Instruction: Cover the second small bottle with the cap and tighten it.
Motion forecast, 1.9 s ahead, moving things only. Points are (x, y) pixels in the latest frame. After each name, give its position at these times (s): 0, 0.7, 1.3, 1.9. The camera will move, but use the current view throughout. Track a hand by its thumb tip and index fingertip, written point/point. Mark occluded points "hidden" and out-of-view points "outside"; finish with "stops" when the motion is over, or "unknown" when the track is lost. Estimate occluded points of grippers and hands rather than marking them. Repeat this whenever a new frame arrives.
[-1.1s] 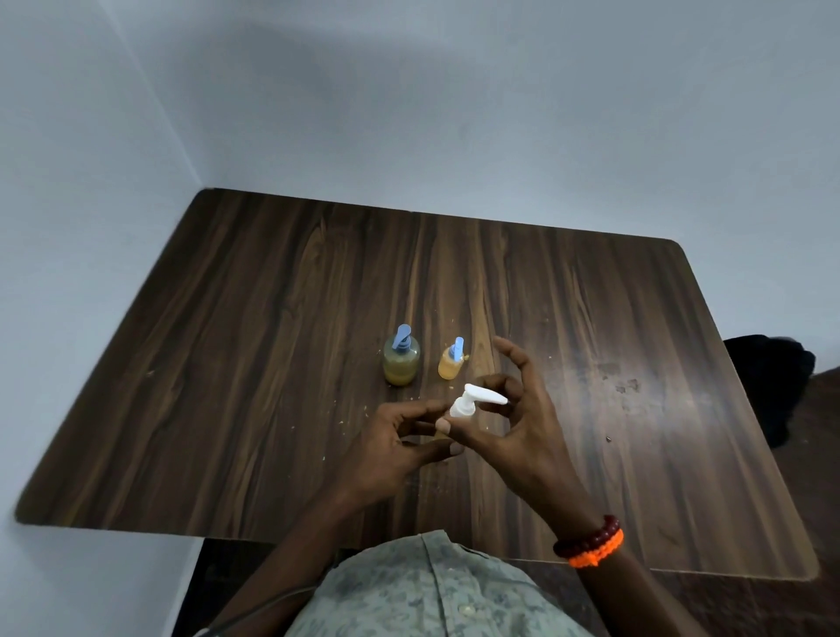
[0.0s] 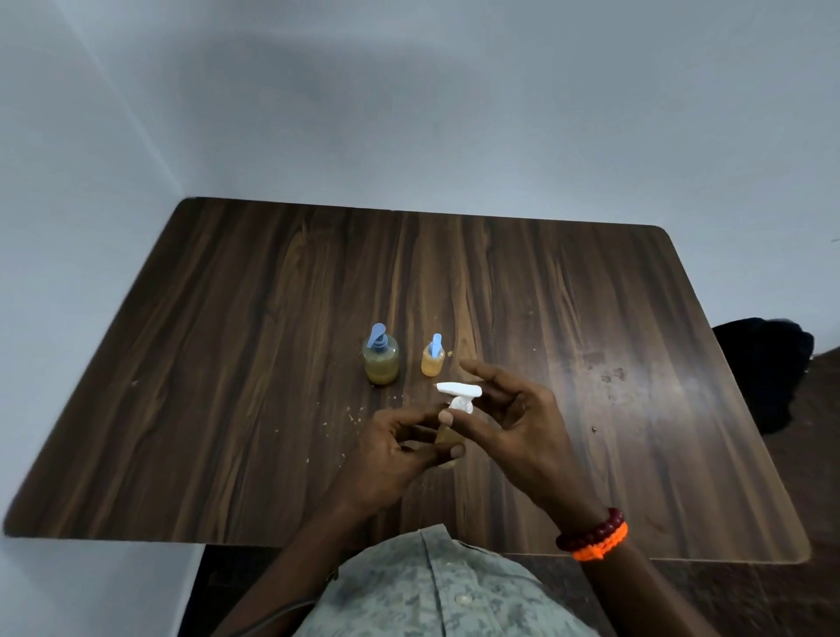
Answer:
white pump cap: (461, 395) (509, 388) (517, 356) (495, 344)
small clear bottle of amber liquid: (449, 432) (497, 427) (507, 371) (488, 358)
left hand: (459, 443)/(463, 408) (507, 432)/(498, 402) (499, 397)/(503, 358) (477, 388)/(487, 353)
right hand: (451, 417)/(459, 369) (494, 405)/(501, 377) (510, 368)/(512, 353) (494, 354)/(492, 348)

